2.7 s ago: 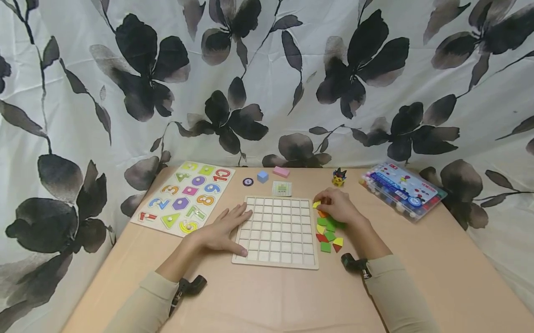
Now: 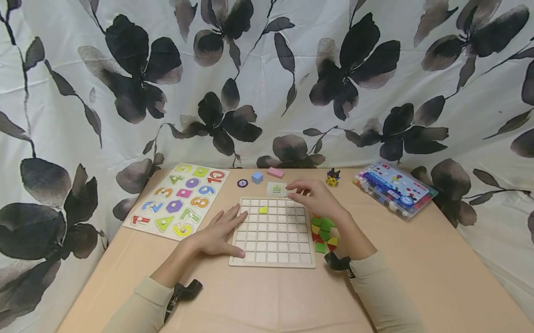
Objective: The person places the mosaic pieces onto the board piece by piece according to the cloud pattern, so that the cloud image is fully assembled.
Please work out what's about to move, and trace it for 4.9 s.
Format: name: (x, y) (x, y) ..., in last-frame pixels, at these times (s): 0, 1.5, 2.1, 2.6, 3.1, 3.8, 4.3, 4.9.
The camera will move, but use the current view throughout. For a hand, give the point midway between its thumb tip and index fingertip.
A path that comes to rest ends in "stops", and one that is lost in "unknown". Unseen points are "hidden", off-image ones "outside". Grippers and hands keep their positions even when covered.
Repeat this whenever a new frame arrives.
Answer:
orange square tile: hidden (317, 210) (288, 195) (280, 196) (274, 203) (274, 209) stops
right hand: (285, 193) (316, 207) (289, 194) (281, 196) (273, 206) (274, 209) (280, 195) (311, 190)

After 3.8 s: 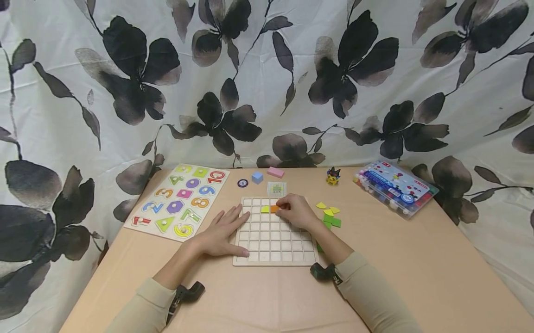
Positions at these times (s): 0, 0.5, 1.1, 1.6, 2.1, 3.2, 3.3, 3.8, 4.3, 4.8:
yellow triangle tile: (321, 205) (321, 205) (321, 205) (321, 205) (320, 205) (290, 199) (288, 199) (286, 209) stops
right hand: (274, 209) (279, 195) (310, 189) (320, 204) (319, 206) (291, 196) (287, 197) (283, 205) stops

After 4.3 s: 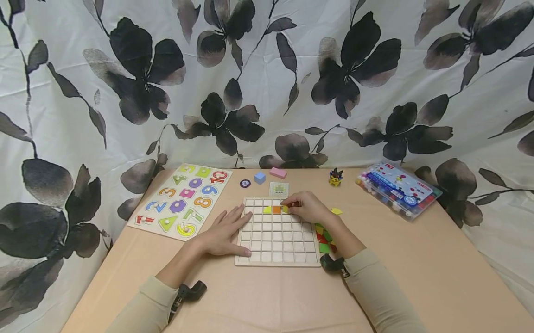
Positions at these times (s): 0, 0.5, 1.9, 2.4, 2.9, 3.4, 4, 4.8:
yellow triangle tile: (337, 211) (337, 211) (337, 211) (337, 211) (336, 210) (328, 200) (302, 201) (273, 204)
right hand: (283, 208) (283, 208) (326, 198) (333, 212) (336, 212) (327, 200) (299, 201) (270, 205)

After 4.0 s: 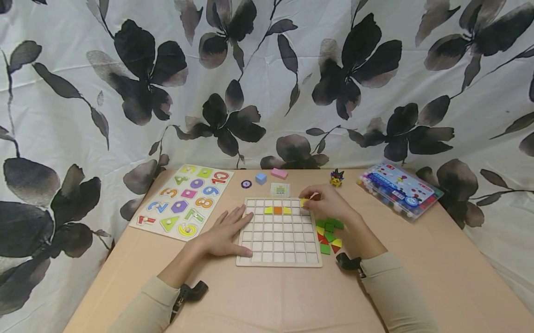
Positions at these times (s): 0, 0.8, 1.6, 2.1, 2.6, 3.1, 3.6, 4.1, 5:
yellow triangle tile: (303, 202) (274, 204) (257, 216) stops
right hand: (300, 202) (271, 205) (259, 213) (258, 218) (258, 220) (259, 219) (263, 208) (292, 193) (335, 217)

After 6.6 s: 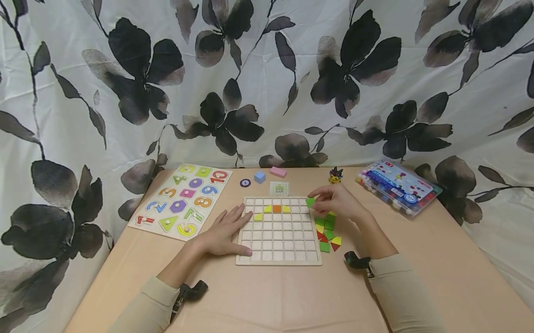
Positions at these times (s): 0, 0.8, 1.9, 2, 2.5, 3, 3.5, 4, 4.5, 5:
green square tile: (310, 202) (275, 209) (268, 216) stops
right hand: (310, 202) (275, 209) (267, 217) (267, 218) (270, 208) (296, 199) (320, 207) (328, 219) (329, 220) (330, 212)

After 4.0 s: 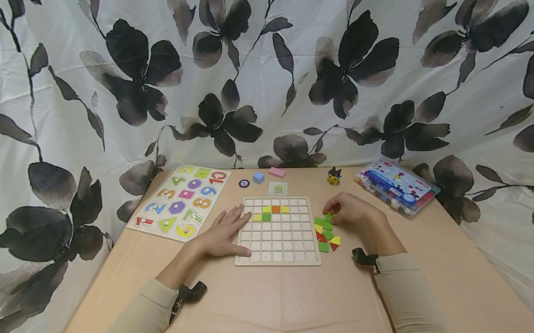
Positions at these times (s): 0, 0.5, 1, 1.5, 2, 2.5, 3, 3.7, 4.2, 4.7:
green square tile: (329, 218) (330, 218) (329, 216) (310, 202) (294, 202) (281, 208) (277, 216) stops
right hand: (327, 219) (328, 220) (329, 212) (311, 201) (295, 203) (281, 208) (277, 218) (276, 214) (292, 207) (312, 215)

